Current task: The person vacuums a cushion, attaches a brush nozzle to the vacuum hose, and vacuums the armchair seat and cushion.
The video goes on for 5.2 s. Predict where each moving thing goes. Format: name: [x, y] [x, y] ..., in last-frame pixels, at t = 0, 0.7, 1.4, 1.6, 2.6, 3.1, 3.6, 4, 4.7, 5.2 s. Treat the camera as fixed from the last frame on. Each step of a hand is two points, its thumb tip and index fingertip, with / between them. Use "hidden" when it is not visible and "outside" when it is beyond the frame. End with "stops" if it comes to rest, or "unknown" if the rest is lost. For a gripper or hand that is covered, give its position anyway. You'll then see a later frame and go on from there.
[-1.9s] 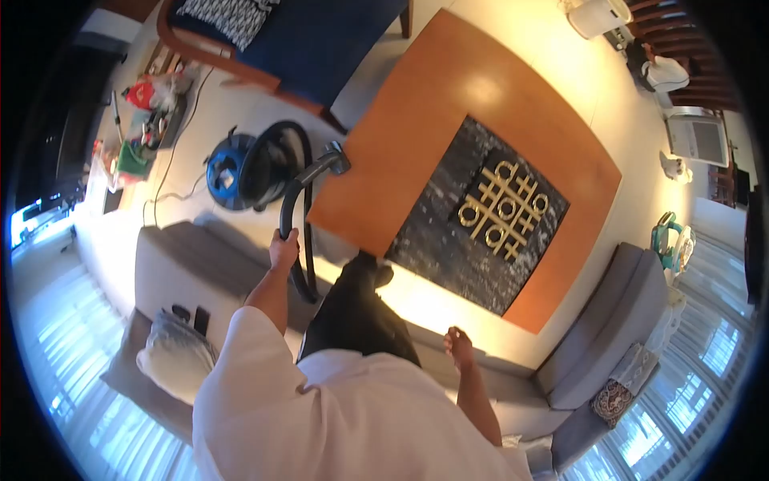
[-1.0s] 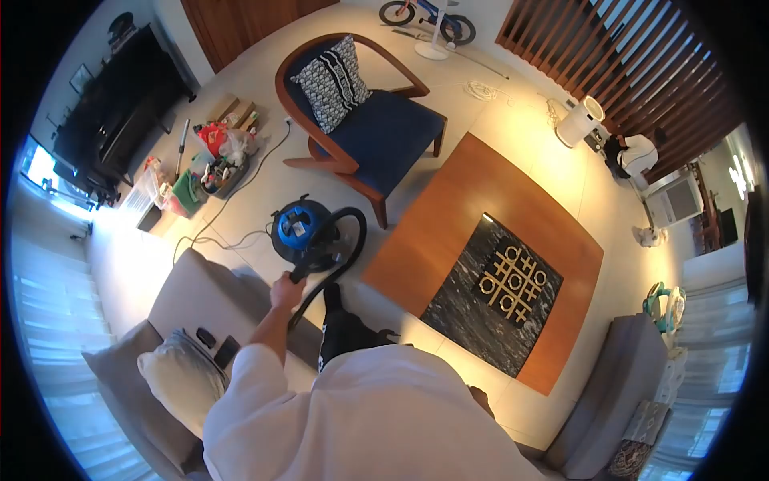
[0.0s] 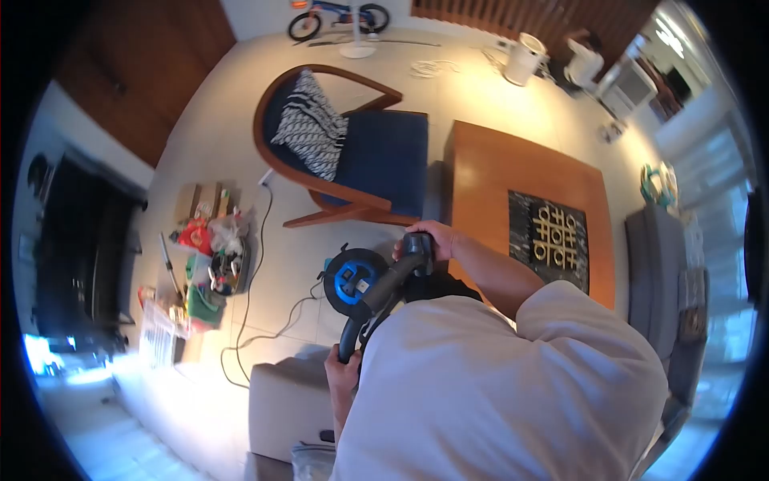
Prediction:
black and white patterned Dior cushion: [310, 125] [310, 125] [387, 156] [388, 139] [341, 144] [388, 229] [408, 216] [446, 226] stops
black vacuum hose with curved handle: [359, 315] [363, 261] [336, 210] [337, 202] [311, 310] [305, 352] [362, 242] [321, 275] [387, 203] [319, 271]
black vacuum brush nozzle: [417, 250] [371, 209] [357, 177] [363, 169] [332, 235] [323, 291] [446, 202] [381, 264] [473, 203] [377, 264]
left hand: [355, 351]/[350, 354] [375, 292]/[370, 301] [350, 228]/[348, 236] [351, 218]/[349, 228] [335, 344]/[340, 344] [320, 385]/[325, 385] [345, 267]/[350, 271] [301, 298]/[303, 305] [376, 212]/[375, 224] [296, 287]/[300, 298]
right hand: [409, 228]/[399, 244] [287, 111]/[310, 106] [412, 157]/[421, 153] [412, 134]/[414, 133] [362, 82]/[348, 86] [422, 199]/[420, 200] [455, 213]/[450, 211] [484, 239]/[480, 233] [487, 233]/[482, 224] [497, 238]/[489, 233]

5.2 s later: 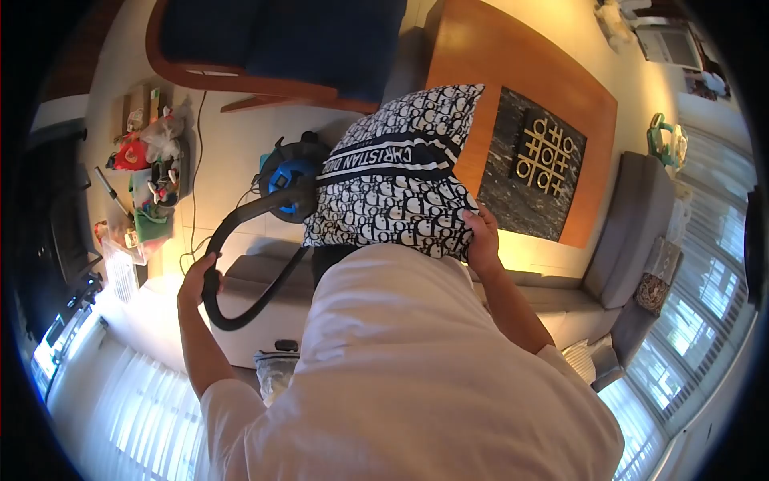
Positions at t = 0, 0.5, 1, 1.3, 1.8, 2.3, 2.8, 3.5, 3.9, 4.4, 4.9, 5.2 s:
black and white patterned Dior cushion: [396, 172] [389, 182] [390, 183] [383, 189] outside outside [335, 11] [334, 7] [332, 5] stops
black vacuum hose with curved handle: [234, 218] [269, 183] [249, 255] [212, 260] [171, 235] [231, 94] [339, 6] outside [245, 26] [237, 16] outside outside
black vacuum brush nozzle: [305, 195] [434, 184] [319, 218] [259, 203] [184, 135] [292, 28] outside outside [284, 6] [276, 2] outside outside
left hand: [210, 252]/[218, 256] [243, 231]/[253, 218] [239, 291]/[243, 292] [211, 301]/[217, 299] [188, 285]/[202, 267] [230, 133]/[239, 137] [335, 20]/[329, 32] [295, 11]/[291, 23] [247, 33]/[249, 43] [230, 22]/[231, 31] outside [237, 2]/[237, 13]
right hand: [465, 214]/[456, 199] [464, 214]/[451, 199] [481, 198]/[457, 186] [471, 195]/[454, 178] outside outside/[392, 1] outside/[382, 4] outside outside outside outside outside

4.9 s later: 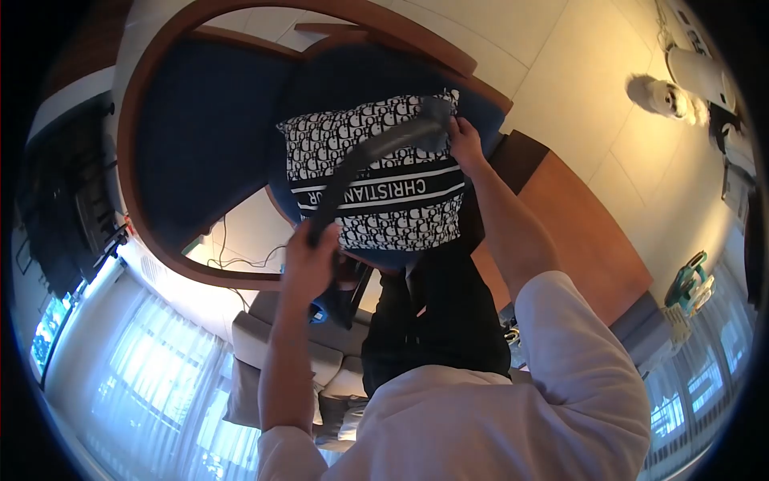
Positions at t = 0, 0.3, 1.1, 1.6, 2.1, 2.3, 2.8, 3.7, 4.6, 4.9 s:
black and white patterned Dior cushion: [375, 174] [376, 178] [379, 177] [382, 171] [379, 162] [384, 167] [382, 171] [412, 165] [418, 164] [418, 165]
black vacuum hose with curved handle: [350, 166] [238, 209] [198, 220] [346, 245] [311, 300] [369, 299] [289, 333] [395, 277] [321, 234] [254, 259]
black vacuum brush nozzle: [433, 125] [305, 155] [252, 175] [414, 194] [370, 248] [445, 264] [326, 283] [469, 257] [388, 185] [308, 189]
left hand: [321, 230]/[318, 232] [234, 246]/[241, 256] [200, 243]/[205, 254] [334, 295]/[328, 294] [305, 347]/[306, 344] [355, 333]/[350, 327] [296, 368]/[295, 362] [373, 315]/[365, 299] [318, 281]/[319, 283] [259, 312]/[268, 312]
right hand: [451, 119]/[447, 129] [457, 119]/[453, 129] [461, 120]/[461, 125] [447, 190]/[446, 193] [451, 216]/[448, 214] [462, 233]/[449, 228] [468, 225]/[458, 224] [508, 191]/[502, 186] [481, 121]/[489, 126] [484, 106]/[482, 116]

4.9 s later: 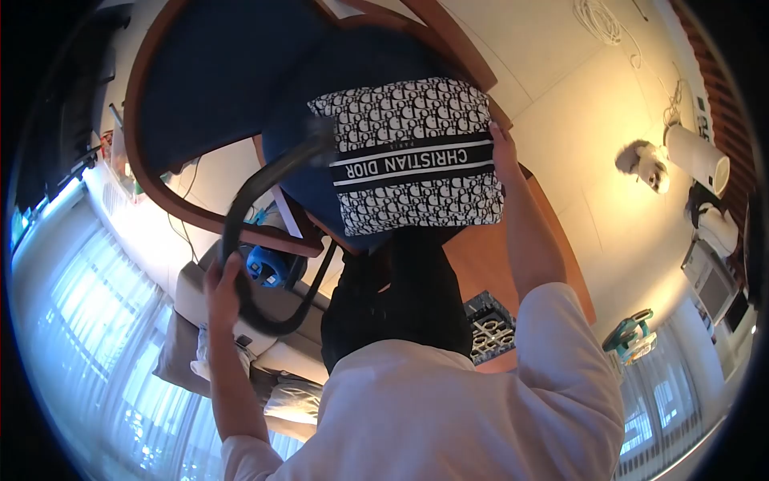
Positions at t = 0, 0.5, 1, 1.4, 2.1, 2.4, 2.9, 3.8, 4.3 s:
black vacuum hose with curved handle: [246, 196] [248, 163] [306, 324] [218, 468] [216, 471] [200, 464] [224, 472] [219, 464] [208, 460]
black vacuum brush nozzle: [321, 142] [325, 126] [325, 175] hidden outside outside outside outside outside
left hand: [238, 251]/[244, 254] [239, 190]/[245, 203] [301, 356]/[273, 349] [263, 445]/[255, 432] [234, 474]/[217, 454] [228, 473]/[213, 452] [230, 475]/[215, 454] [229, 475]/[214, 456] [224, 472]/[211, 452]
right hand: [493, 121]/[486, 129] [481, 112]/[481, 112] [317, 199]/[291, 202] unknown

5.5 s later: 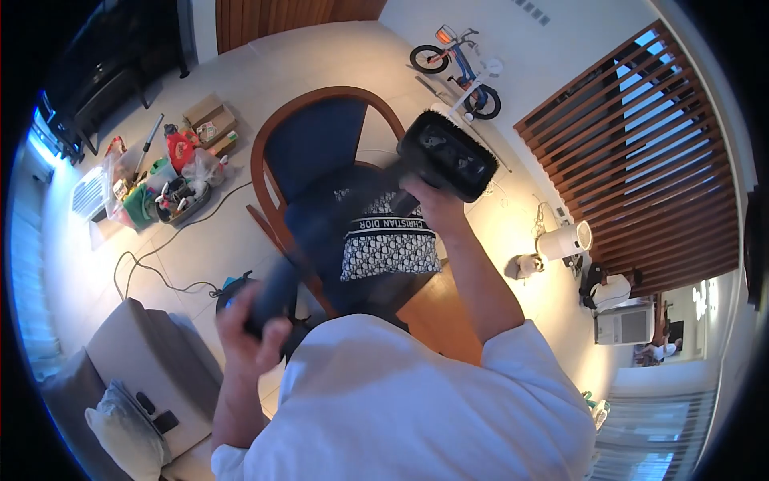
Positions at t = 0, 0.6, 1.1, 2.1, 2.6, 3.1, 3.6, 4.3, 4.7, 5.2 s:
black vacuum hose with curved handle: [294, 262] [296, 255] [281, 252] [290, 256] [353, 279] [343, 225] [344, 233] [406, 255] [412, 262] [320, 262]
black vacuum brush nozzle: [447, 156] [471, 180] [452, 173] [447, 140] [447, 148] [537, 137] [439, 123] [429, 241] [434, 250] [337, 248]
left hand: [283, 316]/[265, 277] [267, 329]/[254, 276] [255, 325]/[247, 277] [282, 317]/[268, 279] [312, 324]/[296, 288] [326, 303]/[327, 287] [338, 276]/[333, 273] [396, 264]/[386, 258] [397, 267]/[394, 258] [314, 280]/[307, 271]
right hand: [400, 178]/[400, 165] [441, 232]/[421, 194] [430, 215]/[422, 179] [426, 164]/[431, 157] [432, 148]/[420, 163] [459, 141]/[448, 125] [401, 162]/[397, 151] [436, 257]/[442, 258] stops

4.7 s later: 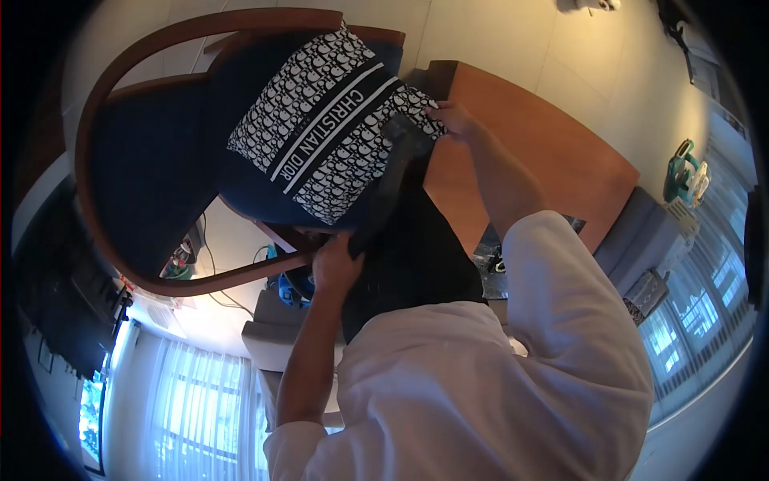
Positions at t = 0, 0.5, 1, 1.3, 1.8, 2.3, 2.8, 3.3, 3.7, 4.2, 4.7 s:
black and white patterned Dior cushion: [330, 125] [331, 126] [326, 123] [330, 123] [326, 122] [325, 122] [320, 126] [314, 134] [462, 88] [572, 79] [521, 95]
black vacuum hose with curved handle: [379, 207] [289, 290] [331, 175] [262, 276] [306, 150] [224, 240] [242, 158] [218, 266] [210, 164] [264, 248] [210, 221]
black vacuum brush nozzle: [406, 136] [289, 235] [361, 92] [271, 225] [338, 64] [232, 183] [275, 85] [209, 216] [193, 120] [255, 195] [200, 181]
left hand: [360, 255]/[347, 242] [301, 333]/[290, 326] [326, 220]/[311, 212] [276, 319]/[264, 312] [303, 192]/[289, 184] [249, 291]/[243, 289] [248, 200]/[243, 196] [243, 292]/[247, 295] [232, 179]/[239, 186] [284, 280]/[279, 278] [233, 235]/[239, 240]
right hand: [424, 109]/[421, 109] [424, 98]/[429, 92] [390, 78]/[390, 79] [398, 80]/[401, 78] [374, 60]/[378, 60] [362, 45]/[368, 41] [345, 36]/[340, 36] [360, 62]/[360, 44] [676, 221]/[696, 161] [718, 197]/[722, 187] [722, 176]/[721, 164]

